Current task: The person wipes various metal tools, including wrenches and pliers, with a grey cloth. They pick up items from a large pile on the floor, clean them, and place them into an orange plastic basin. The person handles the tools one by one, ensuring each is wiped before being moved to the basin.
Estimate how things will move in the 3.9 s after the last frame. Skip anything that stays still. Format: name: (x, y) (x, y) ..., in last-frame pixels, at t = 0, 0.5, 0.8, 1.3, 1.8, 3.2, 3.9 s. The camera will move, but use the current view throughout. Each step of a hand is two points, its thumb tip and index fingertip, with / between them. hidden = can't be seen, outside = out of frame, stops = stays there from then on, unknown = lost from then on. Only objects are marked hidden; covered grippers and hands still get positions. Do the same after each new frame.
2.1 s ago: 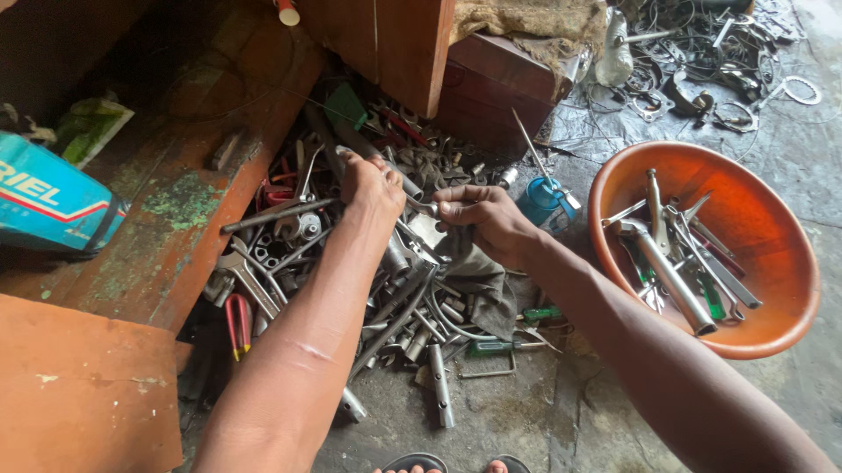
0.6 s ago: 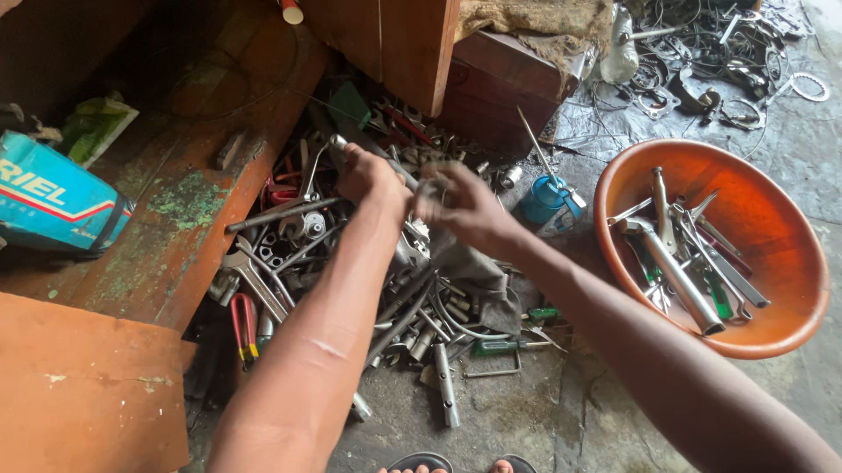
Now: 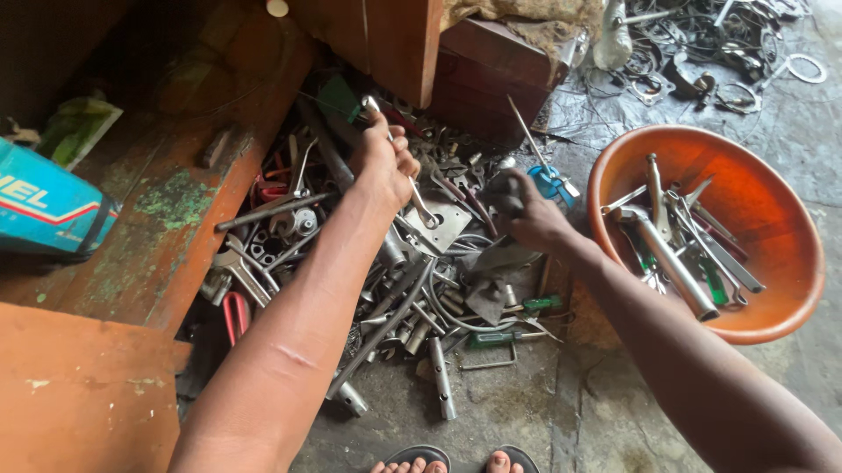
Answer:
grey cloth: (500, 250) (455, 254) (546, 212) (523, 250) (505, 265) (451, 195) (453, 185)
long steel ring wrench: (401, 164) (506, 133) (623, 174) (715, 243) stops
flat metal plate with holes: (437, 223) (437, 223) (437, 223) (437, 223) (468, 208) (465, 167) (474, 144)
left hand: (373, 109)/(398, 133) (462, 100)/(469, 138) (434, 138)/(435, 161) (433, 215)/(423, 210) (445, 250)/(441, 196) (390, 142)/(457, 156) (403, 132)/(459, 136)
right hand: (501, 221)/(507, 175) (486, 170)/(473, 181) (646, 155)/(617, 161) (498, 229)/(503, 212) (519, 270)/(511, 249) (448, 201)/(451, 187) (442, 172)/(443, 176)

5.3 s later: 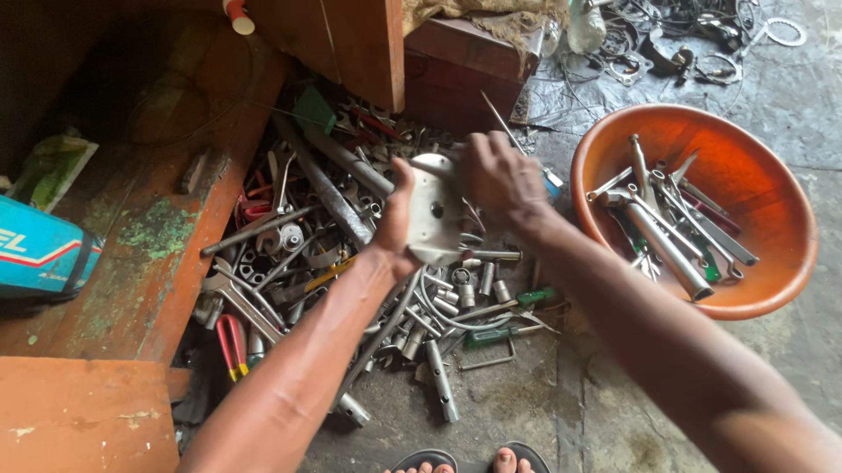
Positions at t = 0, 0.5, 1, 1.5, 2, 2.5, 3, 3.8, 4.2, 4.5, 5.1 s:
grey cloth: (466, 173) (445, 182) (436, 156) (425, 167) (454, 156) (404, 194) (413, 199) (437, 192) (449, 188) (387, 179) (324, 182)
flat metal plate with holes: (435, 209) (426, 195) (431, 234) (421, 233) (425, 198) (377, 181) (386, 185) (685, 238) (672, 230) stops
left hand: (393, 147)/(466, 171) (409, 166)/(418, 186) (385, 170)/(455, 181) (381, 166)/(451, 186) (390, 139)/(450, 146) (339, 140)/(371, 140) (353, 139)/(388, 140) (557, 156)/(556, 171) (434, 193)/(441, 196) (341, 145)/(366, 158) (270, 171)/(297, 156)
right hand: (463, 161)/(477, 155) (452, 137)/(432, 156) (427, 147)/(452, 133) (420, 139)/(439, 144) (444, 137)/(464, 139) (405, 205)/(418, 189) (417, 212)/(427, 194) (450, 244)/(451, 235) (464, 154)/(450, 173) (452, 190)/(452, 180) (397, 246)/(397, 240)

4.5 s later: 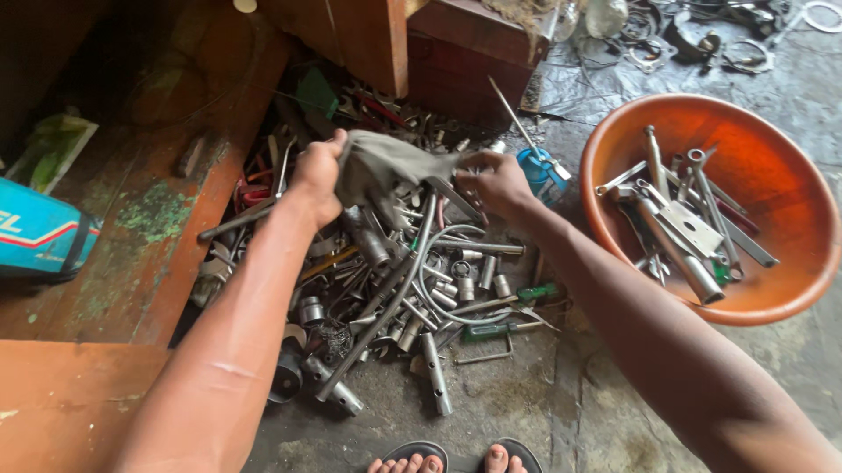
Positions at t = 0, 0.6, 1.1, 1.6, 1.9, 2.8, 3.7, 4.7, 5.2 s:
grey cloth: (391, 164) (325, 166) (352, 192) (403, 205) (411, 196) (401, 186) (408, 204) (414, 196) (396, 191)
small steel socket: hidden (403, 220) (438, 154) (428, 146) (430, 173) (420, 183) (434, 217) (438, 200) (408, 185)
left hand: (344, 127)/(369, 141) (269, 152)/(298, 138) (336, 148)/(367, 160) (411, 195)/(425, 196) (406, 167)/(425, 171) (386, 173)/(394, 161) (417, 196)/(422, 190) (412, 195)/(418, 180) (387, 188)/(397, 172)
right hand: (458, 178)/(459, 167) (401, 233)/(401, 227) (450, 154)/(441, 155) (432, 153)/(422, 130) (438, 183)/(418, 150) (431, 191)/(430, 185) (426, 220)/(430, 214) (438, 208)/(433, 188) (410, 182)/(418, 195)

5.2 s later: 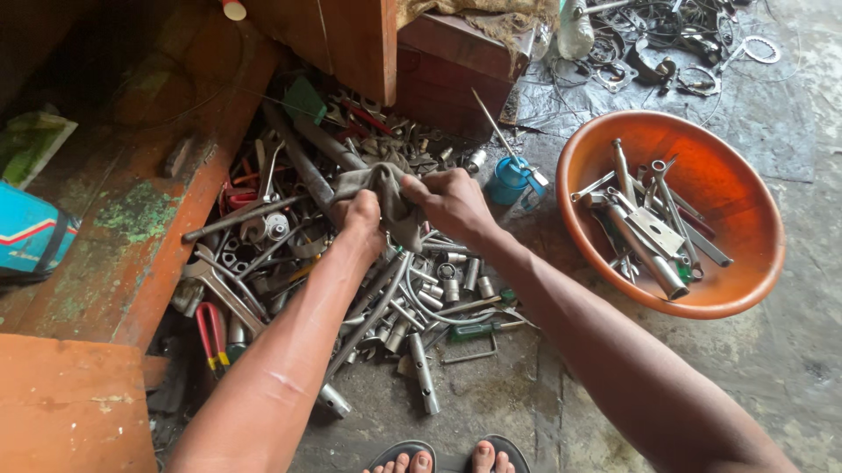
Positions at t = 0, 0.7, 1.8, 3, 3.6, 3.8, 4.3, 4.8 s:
grey cloth: (388, 197) (403, 207) (403, 206) (344, 176) (348, 181) (328, 176) (325, 185) (337, 199)
small steel socket: (401, 191) (419, 198) (420, 205) (682, 175) hidden hidden hidden hidden
left hand: (379, 194)/(389, 179) (391, 196)/(400, 182) (402, 195)/(406, 185) (288, 147)/(326, 138) (308, 168)/(333, 156) (294, 168)/(324, 158) (297, 181)/(323, 174) (307, 180)/(333, 173)
right hand: (406, 185)/(413, 199) (421, 195)/(425, 200) (425, 220)/(419, 198) (601, 168)/(590, 169) (426, 239)/(421, 231) (405, 247)/(399, 242) (405, 246)/(400, 247) (385, 270)/(381, 249)

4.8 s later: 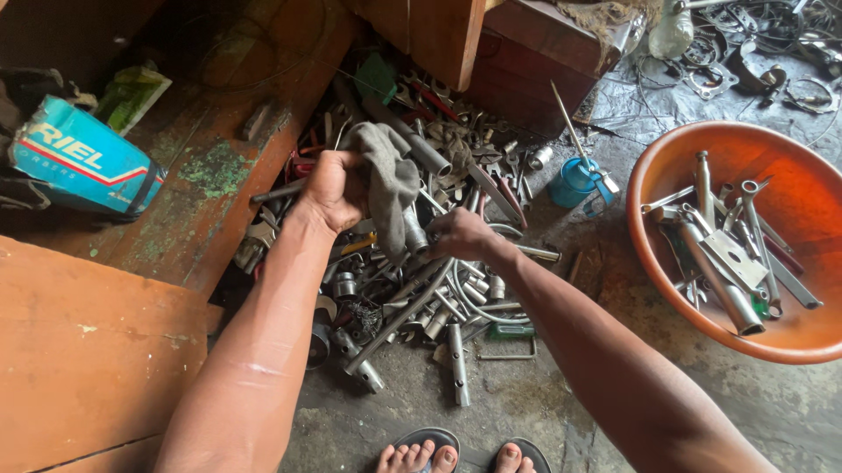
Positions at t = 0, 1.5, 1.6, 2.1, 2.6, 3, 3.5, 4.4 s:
grey cloth: (389, 177) (490, 173) (492, 170) (510, 242) (489, 203) (495, 256) (485, 195) (460, 231)
chunky steel socket joint: (434, 240) (500, 185) (501, 184) (573, 137) (553, 156) (547, 154) (539, 163) (481, 172)
left hand: (364, 155)/(389, 151) (496, 175)/(514, 196) (509, 184)/(523, 198) (513, 198)/(538, 217) (499, 200)/(502, 219) (512, 233)/(510, 253) (510, 210)/(504, 190) (483, 191)/(499, 193)
right hand: (425, 255)/(424, 233) (503, 120)/(512, 168) (511, 111)/(517, 162) (573, 87)/(562, 146) (552, 140)/(545, 169) (538, 152)/(526, 175) (528, 146)/(515, 175) (480, 154)/(489, 178)

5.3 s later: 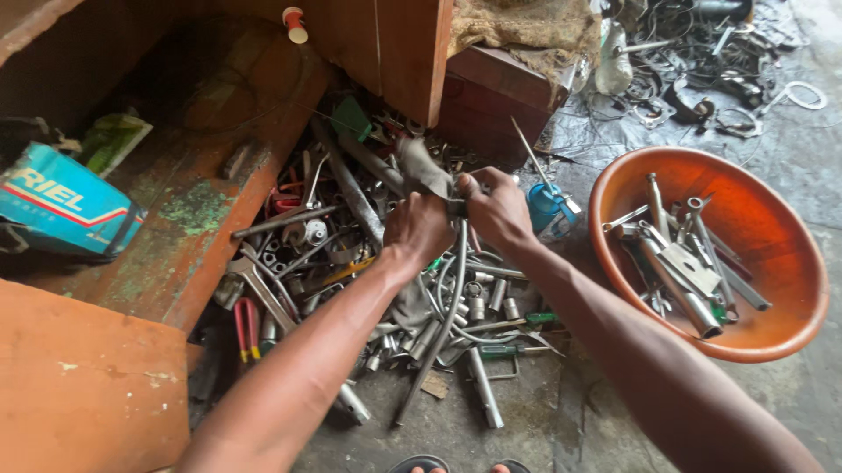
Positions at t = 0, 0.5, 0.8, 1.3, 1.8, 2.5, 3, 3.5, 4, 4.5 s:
grey cloth: (424, 184) (432, 239) (462, 270) (500, 192) (449, 192) (491, 152) (447, 211) (494, 261) (523, 238) (640, 177)
chunky steel socket joint: (455, 205) (477, 187) (456, 208) (430, 211) (447, 201) (454, 220) (438, 201) (472, 218) (493, 171) (614, 226)
left hand: (438, 216)/(439, 216) (474, 218)/(446, 177) (458, 229)/(459, 228) (436, 232)/(437, 233) (449, 240)/(449, 244) (460, 240)/(457, 238) (442, 221)/(445, 215) (463, 240)/(458, 238) (432, 195)/(430, 201) (430, 209)/(430, 215)
right hand: (462, 176)/(466, 183) (491, 156)/(488, 178) (487, 179)/(474, 197) (509, 180)/(496, 176) (454, 195)/(437, 187) (497, 143)/(485, 131) (450, 173)/(450, 186) (472, 212)/(461, 205) (527, 186)/(509, 202) (657, 153)/(650, 149)

